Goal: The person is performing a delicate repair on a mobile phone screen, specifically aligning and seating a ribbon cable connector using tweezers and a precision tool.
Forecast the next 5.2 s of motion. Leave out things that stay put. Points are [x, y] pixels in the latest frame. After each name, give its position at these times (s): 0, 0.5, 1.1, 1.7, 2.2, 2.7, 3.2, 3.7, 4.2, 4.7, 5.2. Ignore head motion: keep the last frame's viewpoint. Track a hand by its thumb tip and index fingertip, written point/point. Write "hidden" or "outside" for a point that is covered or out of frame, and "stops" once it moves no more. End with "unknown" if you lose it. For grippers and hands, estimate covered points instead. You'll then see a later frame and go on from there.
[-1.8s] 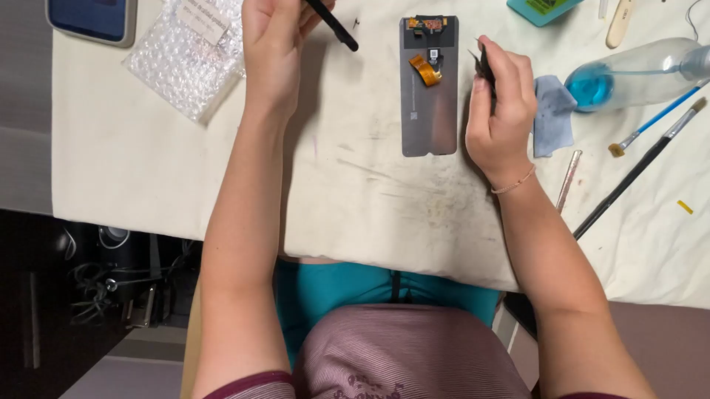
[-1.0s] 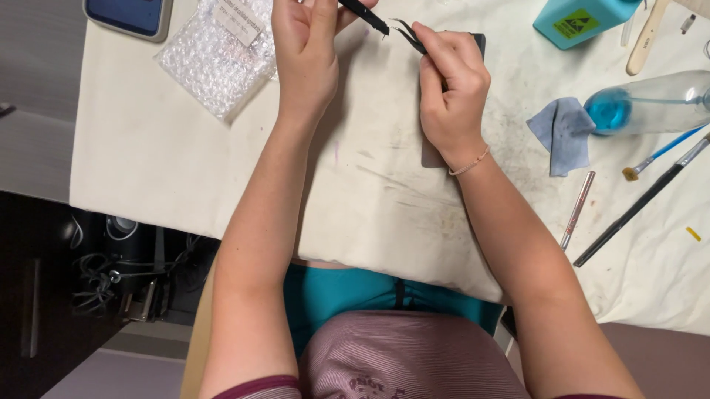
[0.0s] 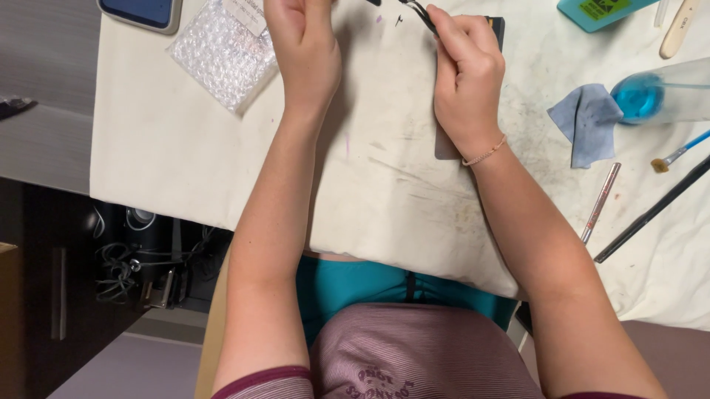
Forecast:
black straight tweezers: [373, 2] hidden hidden hidden [348, 12] [423, 64] [430, 70] [440, 70] [452, 75] [459, 87] [452, 79]
black curved-tip tweezers: [425, 17] [426, 24] [423, 24] [420, 24] [522, 23] [521, 88] [511, 88] [511, 109] [501, 111] [494, 107] [506, 115]
orange ribbon cable: [469, 72] [469, 72] [469, 72] [469, 72] [469, 72] [469, 72] [469, 72] [470, 79] [468, 89] [468, 97] [481, 93]
left hand: outside/[306, 5] outside/[349, 23] outside/[338, 37] [351, 6]/[339, 41] outside/[373, 35] [415, 63]/[420, 66] [421, 67]/[425, 70] [430, 67]/[434, 70] [442, 73]/[448, 74] [449, 85]/[455, 87] [446, 80]/[456, 78]
right hand: [446, 38]/[429, 10] [449, 44]/[428, 14] [451, 46]/[421, 14] [456, 41]/[420, 14] [530, 37]/[518, 15] [514, 82]/[499, 66] [508, 87]/[493, 69] [504, 103]/[494, 90] [498, 109]/[487, 94] [505, 109]/[490, 98] [508, 118]/[500, 107]

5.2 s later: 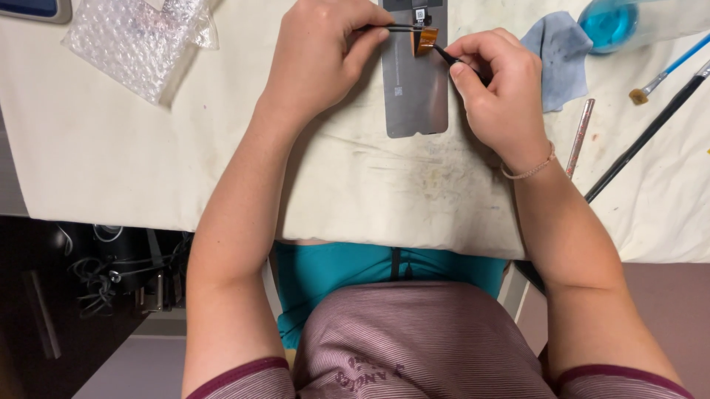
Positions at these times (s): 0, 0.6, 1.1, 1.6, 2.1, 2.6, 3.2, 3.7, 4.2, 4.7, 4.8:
black straight tweezers: [386, 28] [389, 33] [377, 30] [396, 33] [398, 31] [398, 32] stops
black curved-tip tweezers: [457, 62] [460, 63] [459, 61] [461, 62] [464, 65] [498, 14] outside [491, 18] [485, 35] stops
left hand: [379, 30]/[390, 27] [382, 37]/[393, 36] [379, 37]/[389, 31] [392, 36]/[405, 32] [391, 35]/[398, 40] [379, 37]/[382, 40] [380, 41]/[375, 47] [391, 47]/[378, 62] [394, 45]/[375, 62] [395, 44]/[372, 50] [396, 44]/[373, 51]
right hand: [460, 66]/[449, 54] [460, 66]/[449, 54] [462, 65]/[451, 54] [463, 65]/[451, 54] [471, 71]/[457, 61] [503, 6]/outside [490, 4]/outside [467, 1]/outside [447, 28]/[465, 17] [444, 26]/[458, 30] [444, 26]/[457, 30]

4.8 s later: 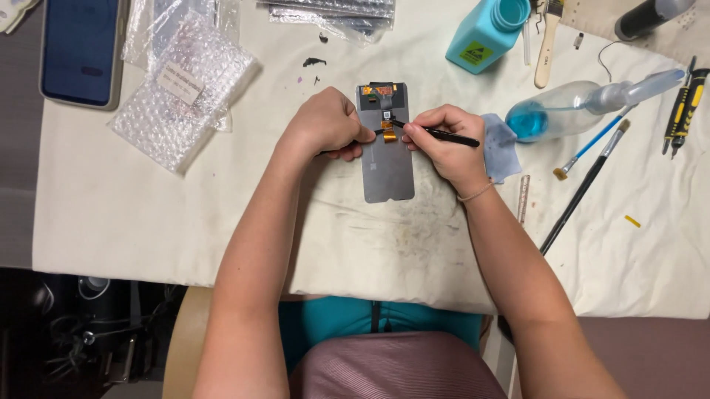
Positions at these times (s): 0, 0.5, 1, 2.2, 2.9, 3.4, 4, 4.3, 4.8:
black straight tweezers: [376, 132] [353, 145] stops

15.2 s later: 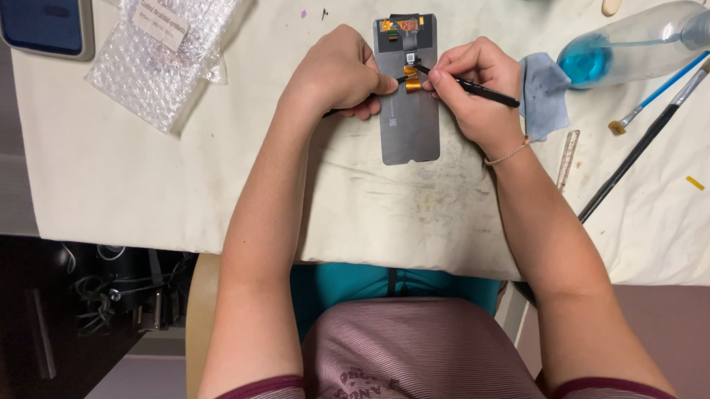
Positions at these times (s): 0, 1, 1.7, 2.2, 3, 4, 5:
black straight tweezers: [369, 96] [372, 98] [372, 98] [373, 99] [373, 99] [374, 99] [340, 111]
black curved-tip tweezers: [468, 86] [469, 89] [470, 86] [474, 88] [469, 84] [467, 87] [499, 78]
right hand: [434, 69]/[450, 79] [436, 72]/[455, 82] [434, 69]/[454, 79] [439, 67]/[459, 80] [432, 63]/[455, 74] [433, 65]/[454, 77] [469, 46]/[482, 61]

